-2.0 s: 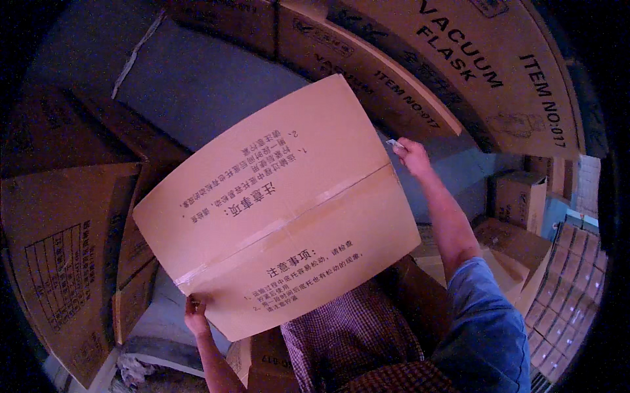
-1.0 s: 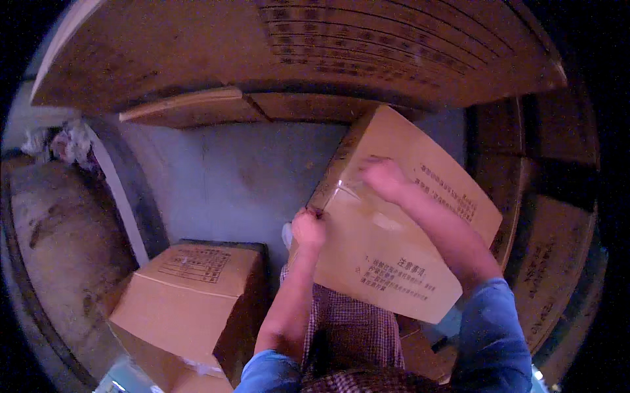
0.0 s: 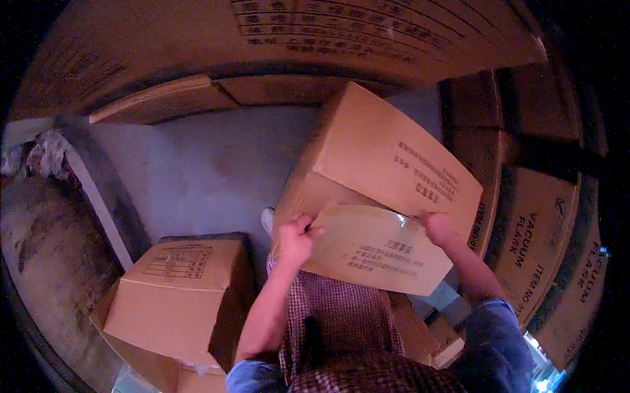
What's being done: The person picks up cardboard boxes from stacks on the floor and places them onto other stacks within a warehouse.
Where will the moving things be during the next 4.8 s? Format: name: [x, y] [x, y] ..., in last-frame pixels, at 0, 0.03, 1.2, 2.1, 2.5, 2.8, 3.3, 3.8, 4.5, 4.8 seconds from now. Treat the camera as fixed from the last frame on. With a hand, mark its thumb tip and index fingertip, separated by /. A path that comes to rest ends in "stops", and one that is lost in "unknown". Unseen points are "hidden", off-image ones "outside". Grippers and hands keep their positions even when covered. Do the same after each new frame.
cardboard box of teal-lidded flasks: [376, 192] [377, 191] [422, 211] [414, 297] stops
left hand: [320, 232]/[312, 222] [317, 238]/[307, 227] [351, 273]/[345, 262] [385, 333]/[388, 326] [403, 329]/[404, 323] [412, 325]/[412, 320] [442, 327]/[441, 324] [415, 348]/[414, 349] [366, 378]/[364, 376] [357, 383]/[357, 381]
right hand: [426, 224]/[424, 218] [434, 227]/[432, 220] [434, 279]/[434, 274] [419, 357]/[422, 344] [365, 382]/[365, 378] [310, 373]/[309, 370] [338, 391]/[334, 388] outside outside/[237, 389] outside

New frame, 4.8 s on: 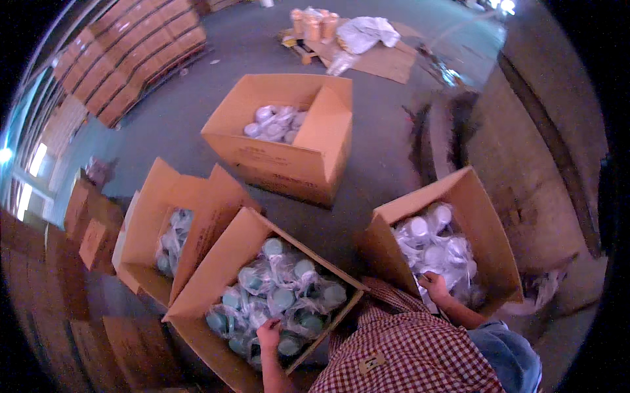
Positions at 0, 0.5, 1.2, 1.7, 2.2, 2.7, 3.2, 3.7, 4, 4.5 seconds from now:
cardboard box of orange-lidded flasks: [125, 246] [125, 246] [125, 246] [125, 246] [125, 246] [125, 246] [125, 246] [125, 246] [125, 246] [147, 240]
left hand: [279, 324]/[277, 320] [292, 295]/[289, 293] [291, 270]/[288, 271] [278, 241]/[277, 244] [292, 260]/[290, 263] [250, 236]/[249, 238] [202, 165]/[201, 170] [164, 163]/[165, 166] [151, 178]/[153, 180] [153, 209]/[159, 211]
right hand: [420, 281]/[423, 281] [366, 186]/[369, 184] [308, 170]/[312, 166] [250, 160]/[251, 159] [256, 147]/[256, 147] [254, 128]/[255, 127] [232, 101]/[234, 100] [199, 106]/[202, 105] [188, 112]/[190, 111] [149, 129]/[151, 129]

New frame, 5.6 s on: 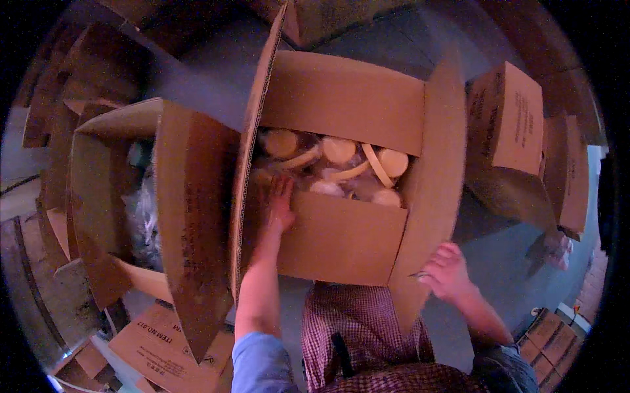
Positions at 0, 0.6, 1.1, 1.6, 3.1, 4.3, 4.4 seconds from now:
cardboard box of orange-lidded flasks: [340, 177] [356, 215] [349, 214] [344, 183] [355, 156] stops
small box cutter: [418, 275] [480, 210] [438, 236] [405, 283] hidden outside hidden
left hand: [291, 208]/[289, 182] [264, 310]/[261, 304] [235, 283]/[232, 277] [194, 218]/[194, 212] [206, 57]/[225, 56] outside outside
right hand: [423, 278]/[428, 272] [478, 216]/[479, 209] [438, 242]/[437, 242] [403, 286]/[407, 283] [409, 278]/[414, 281] outside outside

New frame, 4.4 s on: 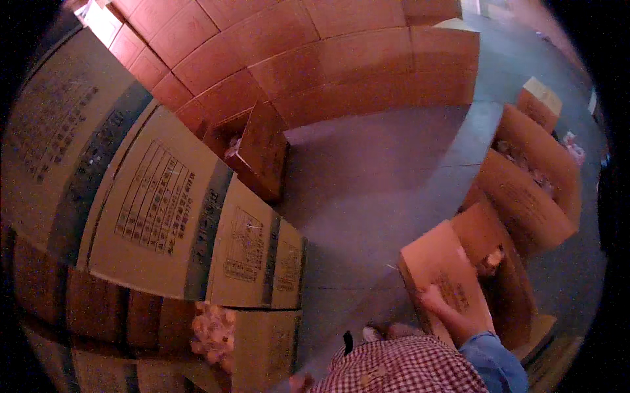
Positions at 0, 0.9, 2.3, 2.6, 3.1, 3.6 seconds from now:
cardboard box of pink-lidded flasks: [254, 150] [254, 150] [231, 135] [234, 135] [262, 119] [333, 81]
left hand: [315, 367]/[310, 365] [269, 178]/[267, 182] [250, 155]/[251, 158] [265, 136]/[267, 138] [313, 102]/[317, 105] [370, 72]/[373, 74]
right hand: [418, 293]/[420, 294] [312, 113]/[316, 112] [245, 122]/[247, 120] [233, 127]/[231, 129] [228, 136]/[224, 140] [282, 121]/[278, 126]

